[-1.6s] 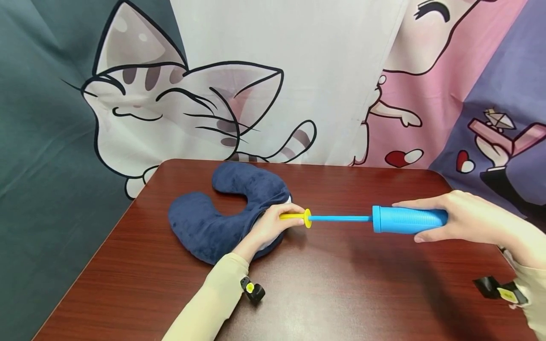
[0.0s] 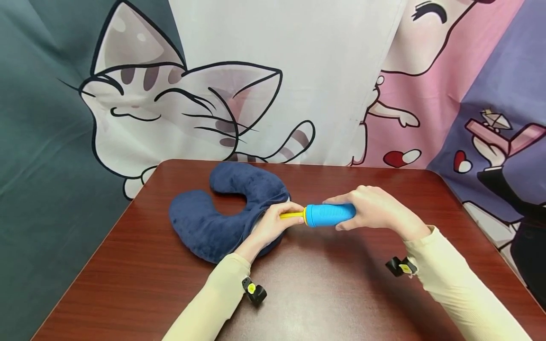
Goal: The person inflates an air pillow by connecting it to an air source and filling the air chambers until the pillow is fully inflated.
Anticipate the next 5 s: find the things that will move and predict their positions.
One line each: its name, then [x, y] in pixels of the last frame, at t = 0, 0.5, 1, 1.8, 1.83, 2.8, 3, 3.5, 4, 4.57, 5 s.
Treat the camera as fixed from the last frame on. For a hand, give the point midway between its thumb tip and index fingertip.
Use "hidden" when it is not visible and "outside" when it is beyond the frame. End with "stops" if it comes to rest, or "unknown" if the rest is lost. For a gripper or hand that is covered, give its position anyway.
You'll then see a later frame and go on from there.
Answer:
blue hand air pump with yellow nozzle: [326, 215] [337, 213] [361, 212] [389, 211] [387, 211] [330, 210] [326, 209] [326, 210] [333, 209] [362, 208] [386, 206]
right hand: [331, 218] [345, 216] [371, 216] [402, 213] [400, 213] [333, 212] [328, 212] [331, 213] [339, 212] [372, 211] [400, 208]

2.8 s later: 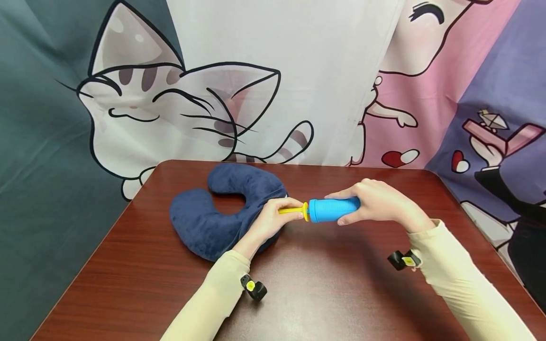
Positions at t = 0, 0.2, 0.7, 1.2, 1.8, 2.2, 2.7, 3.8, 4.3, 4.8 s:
blue hand air pump with yellow nozzle: [328, 210] [325, 209] [325, 210] [332, 209] [360, 208] [384, 206] [386, 206] [325, 208] [326, 209] [337, 207]
right hand: [332, 213] [327, 212] [329, 213] [338, 213] [370, 211] [398, 208] [399, 209] [327, 211] [330, 212] [345, 210]

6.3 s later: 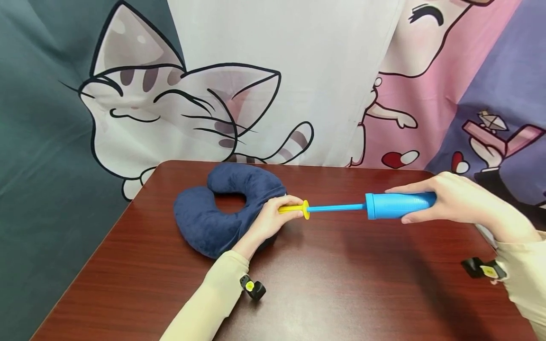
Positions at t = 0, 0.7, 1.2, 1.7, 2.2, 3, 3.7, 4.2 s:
blue hand air pump with yellow nozzle: [384, 206] [339, 205] [325, 205] [327, 206] [341, 204] [372, 205] [392, 204] [362, 204]
right hand: [397, 208] [343, 207] [329, 209] [332, 209] [346, 208] [382, 207] [406, 206] [369, 206]

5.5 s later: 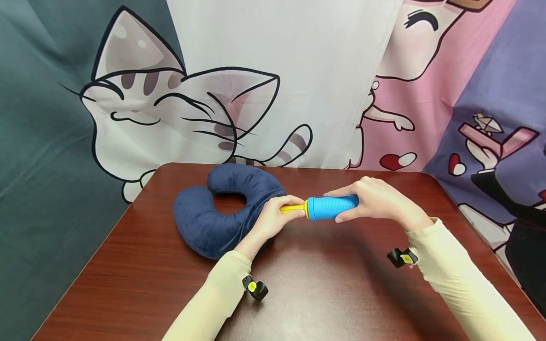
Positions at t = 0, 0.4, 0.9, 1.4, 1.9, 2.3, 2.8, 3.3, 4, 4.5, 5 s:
blue hand air pump with yellow nozzle: [327, 207] [332, 207] [349, 206] [366, 206] [383, 205] [391, 205] [377, 206] [358, 205] [326, 206] [324, 206] [330, 208]
right hand: [331, 210] [337, 210] [355, 209] [375, 208] [396, 206] [406, 207] [387, 208] [364, 207] [329, 208] [326, 209] [334, 211]

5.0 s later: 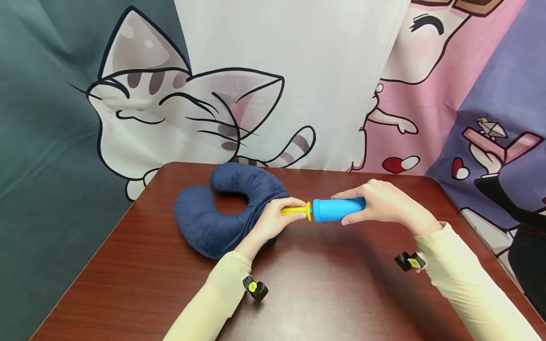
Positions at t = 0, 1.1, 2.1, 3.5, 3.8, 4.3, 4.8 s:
blue hand air pump with yellow nozzle: [333, 209] [373, 209] [386, 210] [330, 206] stops
right hand: [337, 213] [385, 212] [400, 212] [334, 210] [330, 208] [332, 209] [327, 207]

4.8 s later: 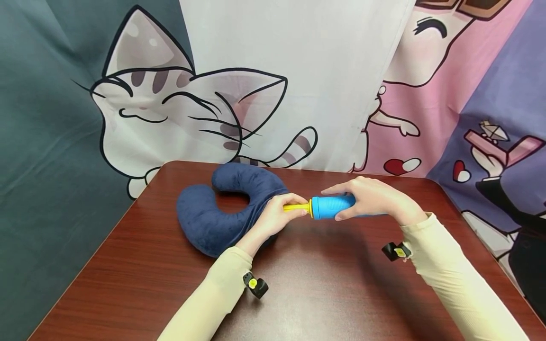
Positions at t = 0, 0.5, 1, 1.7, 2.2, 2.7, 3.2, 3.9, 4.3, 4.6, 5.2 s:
navy U-shaped inflatable neck pillow: [234, 223] [234, 223] [224, 217] [237, 230] [238, 232] [238, 230] [238, 232] stops
left hand: [307, 208] [303, 204] [289, 194] [275, 204] [273, 213] [264, 207] [262, 208] [265, 215] stops
right hand: [329, 207] [323, 207] [324, 211] [324, 212] [324, 212] [324, 213] [319, 215] [316, 221] [317, 222] stops

